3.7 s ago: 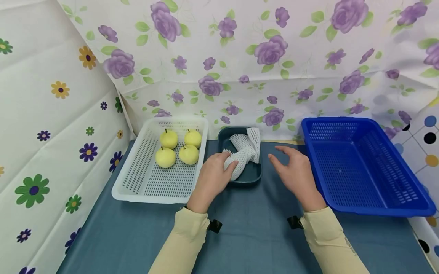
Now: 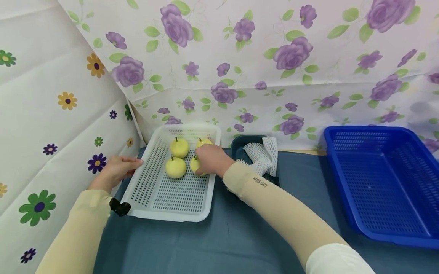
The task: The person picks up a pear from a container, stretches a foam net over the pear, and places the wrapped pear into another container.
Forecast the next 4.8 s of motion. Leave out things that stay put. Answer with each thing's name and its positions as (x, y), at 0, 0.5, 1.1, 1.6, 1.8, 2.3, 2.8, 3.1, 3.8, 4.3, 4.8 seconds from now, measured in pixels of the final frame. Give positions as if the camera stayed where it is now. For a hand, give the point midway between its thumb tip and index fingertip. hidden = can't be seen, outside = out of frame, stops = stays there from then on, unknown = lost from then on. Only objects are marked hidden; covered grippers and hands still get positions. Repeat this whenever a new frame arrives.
yellow pear: (198, 165) (199, 168) (199, 168) (198, 168) (198, 168) (196, 164) (198, 159) (207, 153) (247, 146) (274, 146) (281, 159)
right hand: (196, 167) (199, 169) (199, 170) (198, 170) (198, 171) (192, 165) (194, 159) (202, 153) (238, 143) (264, 144) (273, 156)

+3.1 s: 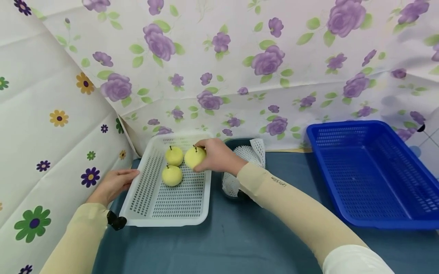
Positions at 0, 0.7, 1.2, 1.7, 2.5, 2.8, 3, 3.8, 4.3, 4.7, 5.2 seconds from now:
yellow pear: (195, 158) (229, 146) (255, 145) (263, 157) (266, 193) (269, 207) stops
left hand: (139, 170) (145, 152) (187, 142) (237, 157) (259, 192) (263, 206) (262, 208) (263, 207) (263, 209) (258, 207) (248, 184)
right hand: (192, 158) (224, 146) (249, 145) (257, 156) (260, 193) (263, 207) (263, 209) (264, 208) (264, 207) (264, 205) (264, 184)

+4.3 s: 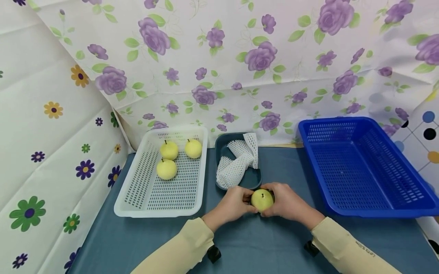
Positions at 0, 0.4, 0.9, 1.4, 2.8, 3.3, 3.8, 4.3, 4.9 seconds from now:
white foam net sleeve: (236, 170) (236, 170) (236, 170) (236, 170) (249, 170) (250, 171) (249, 169) (248, 162) (245, 154)
dark teal plastic tray: (238, 163) (238, 163) (238, 163) (238, 163) (254, 163) stops
left hand: (255, 201) (251, 200) (241, 177) (222, 154) (229, 154) (230, 154) (229, 154) stops
right hand: (256, 199) (257, 197) (257, 178) (243, 162) (251, 164) (254, 163) (255, 160) (255, 155) (253, 152)

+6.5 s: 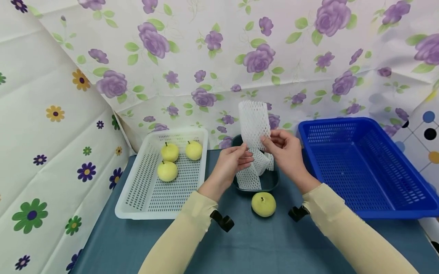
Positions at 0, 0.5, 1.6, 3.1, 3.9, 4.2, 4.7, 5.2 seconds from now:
white foam net sleeve: (254, 126) (249, 143) (251, 163) (256, 171) (261, 181) (264, 189) (264, 196) (262, 200)
left hand: (244, 145) (245, 145) (250, 150) (250, 157) (252, 176) (254, 184) (252, 189) (246, 192)
right hand: (260, 136) (251, 152) (252, 153) (262, 153) (264, 168) (267, 179) (268, 190) (268, 191)

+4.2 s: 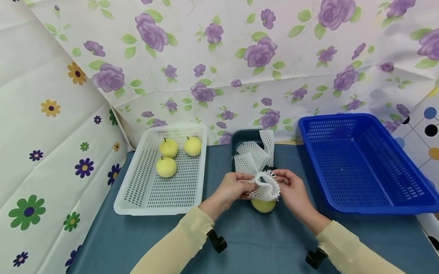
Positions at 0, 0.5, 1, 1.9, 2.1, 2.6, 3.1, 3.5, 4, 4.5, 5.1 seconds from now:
yellow pear: (263, 200) (263, 200) (263, 200) (260, 204) (260, 204) (261, 204) (261, 207) stops
white foam net sleeve: (264, 186) (264, 192) (261, 197) (258, 196) (258, 195) (259, 193) (256, 197) (255, 200) (259, 204) (259, 204) (264, 202)
left hand: (254, 181) (252, 185) (246, 188) (243, 192) (245, 193) (245, 194) (250, 201) (253, 204) stops
right hand: (267, 175) (268, 187) (267, 187) (268, 193) (269, 193) (269, 194) (263, 198) (257, 202) (261, 206) (267, 200) (273, 197)

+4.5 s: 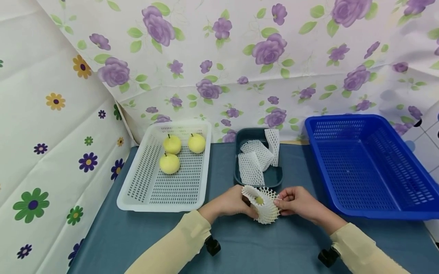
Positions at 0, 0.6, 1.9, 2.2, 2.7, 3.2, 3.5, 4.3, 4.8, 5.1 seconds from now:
yellow pear: (266, 210) (265, 210) (269, 159) (266, 156) (265, 152) (264, 150) (262, 149) (256, 149) (255, 148) (256, 145)
white foam net sleeve: (263, 204) (268, 203) (274, 146) (271, 142) (269, 140) (265, 141) (262, 140) (256, 139) stops
left hand: (256, 207) (255, 206) (254, 158) (252, 153) (247, 148) (248, 151) (242, 138) (244, 143) (246, 146) (248, 145)
right hand: (271, 201) (277, 198) (267, 158) (266, 153) (263, 153) (262, 152) (260, 152) (258, 150) stops

